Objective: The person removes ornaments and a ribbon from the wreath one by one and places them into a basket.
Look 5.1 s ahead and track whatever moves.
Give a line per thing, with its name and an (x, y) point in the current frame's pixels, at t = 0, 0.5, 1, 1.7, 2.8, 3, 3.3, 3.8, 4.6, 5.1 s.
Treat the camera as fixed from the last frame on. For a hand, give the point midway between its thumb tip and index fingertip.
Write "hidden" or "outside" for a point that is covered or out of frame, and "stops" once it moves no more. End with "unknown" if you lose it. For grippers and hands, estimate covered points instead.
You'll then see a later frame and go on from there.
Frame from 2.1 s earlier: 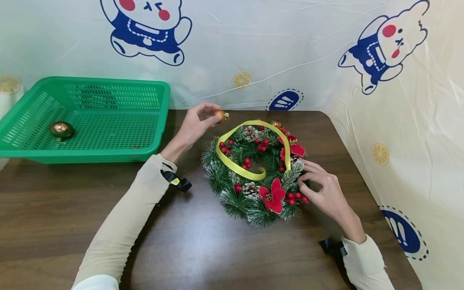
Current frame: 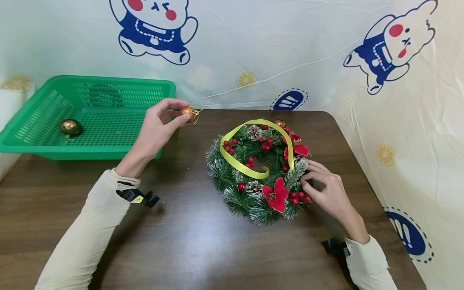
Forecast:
small glittery gold ball ornament: (188, 114) (172, 117) (154, 119) (136, 113) (117, 115) (114, 115) (106, 113) (99, 114) (121, 145) hidden
left hand: (182, 110) (164, 113) (146, 114) (126, 110) (109, 112) (106, 111) (97, 110) (89, 111) stops

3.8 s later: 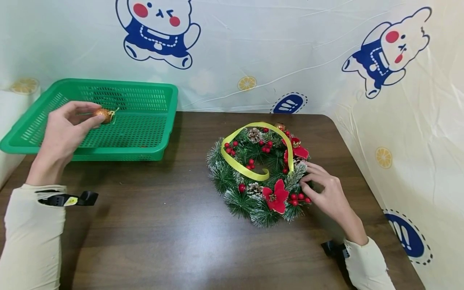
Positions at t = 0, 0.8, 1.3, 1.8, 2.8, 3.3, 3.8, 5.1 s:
small glittery gold ball ornament: (104, 116) (124, 147) hidden hidden hidden hidden hidden hidden
large shiny copper ball ornament: (280, 128) (280, 128) (280, 128) (280, 128) (280, 128) (283, 131) (283, 130) (262, 130)
Christmas wreath with yellow ribbon: (259, 174) (259, 174) (259, 174) (259, 174) (259, 174) (256, 175) (256, 175) (254, 183)
left hand: (94, 113) (89, 113) (91, 111) (104, 110) (131, 115) (138, 118) (147, 121) (175, 126)
right hand: (295, 184) (295, 184) (295, 184) (294, 183) (295, 171) (293, 174) (292, 173) (291, 170)

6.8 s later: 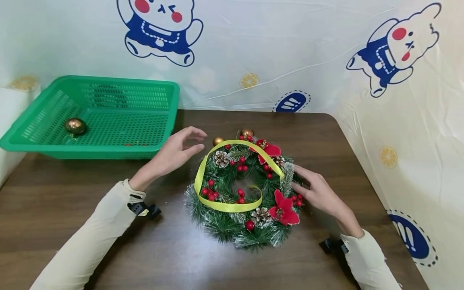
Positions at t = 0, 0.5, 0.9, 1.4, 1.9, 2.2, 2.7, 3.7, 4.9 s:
small matte gold ball ornament: (218, 142) (211, 151) (209, 153) (209, 152) (210, 149) (211, 148) (206, 140) (188, 123) (154, 105)
large shiny copper ball ornament: (246, 135) (238, 140) stops
Christmas wreath with yellow ribbon: (241, 191) (242, 201) (242, 204) stops
left hand: (198, 141) (204, 147) (205, 151) (205, 151) (205, 148) (205, 146) (201, 138) (181, 119) (146, 101)

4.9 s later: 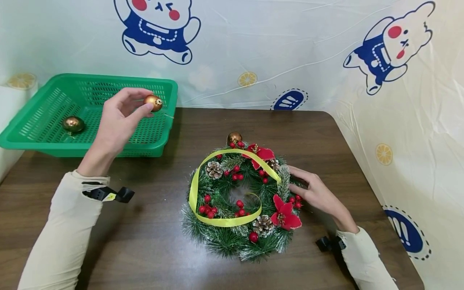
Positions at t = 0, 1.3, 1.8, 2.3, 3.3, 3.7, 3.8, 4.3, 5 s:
small matte gold ball ornament: (153, 103) (135, 110) (135, 114) (135, 117) (151, 112) stops
large shiny copper ball ornament: (234, 139) (234, 139) (234, 139) (234, 139) (234, 139) (234, 139) (234, 139) (232, 143) (227, 148)
Christmas wreath with yellow ribbon: (240, 201) (240, 201) (240, 201) (240, 201) (240, 201) (240, 201) (240, 201) (239, 206) (240, 213)
left hand: (145, 99) (129, 107) (129, 112) (129, 114) (134, 110) (144, 112) (148, 112) (164, 116) (198, 126)

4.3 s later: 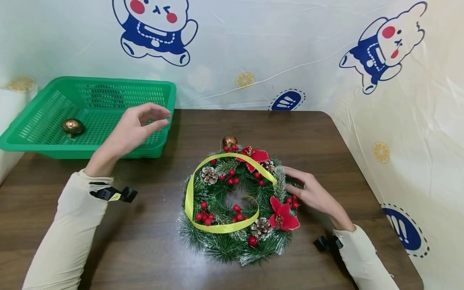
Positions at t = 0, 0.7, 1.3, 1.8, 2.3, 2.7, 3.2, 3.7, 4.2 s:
large shiny copper ball ornament: (230, 143) (225, 149) (222, 149) (222, 149) (223, 149) (221, 148) (217, 143) (214, 141) (208, 143)
Christmas wreath with yellow ribbon: (237, 205) (238, 212) (237, 216) stops
left hand: (162, 117) (196, 126) (209, 140) (212, 142) (216, 145) (215, 147) (211, 140) (208, 138) (202, 141)

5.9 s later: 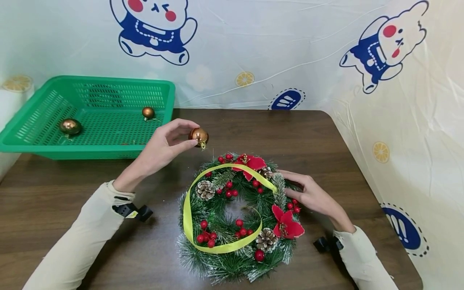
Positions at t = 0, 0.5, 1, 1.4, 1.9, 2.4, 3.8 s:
large shiny copper ball ornament: (199, 137) (183, 124) (161, 111) (147, 105) (128, 99) (122, 103) (95, 111)
Christmas wreath with yellow ribbon: (238, 217) (238, 217) (238, 217) (239, 215) (236, 215) (235, 212) (223, 194)
left hand: (190, 134) (173, 121) (149, 107) (134, 102) (114, 96) (110, 100) (83, 108)

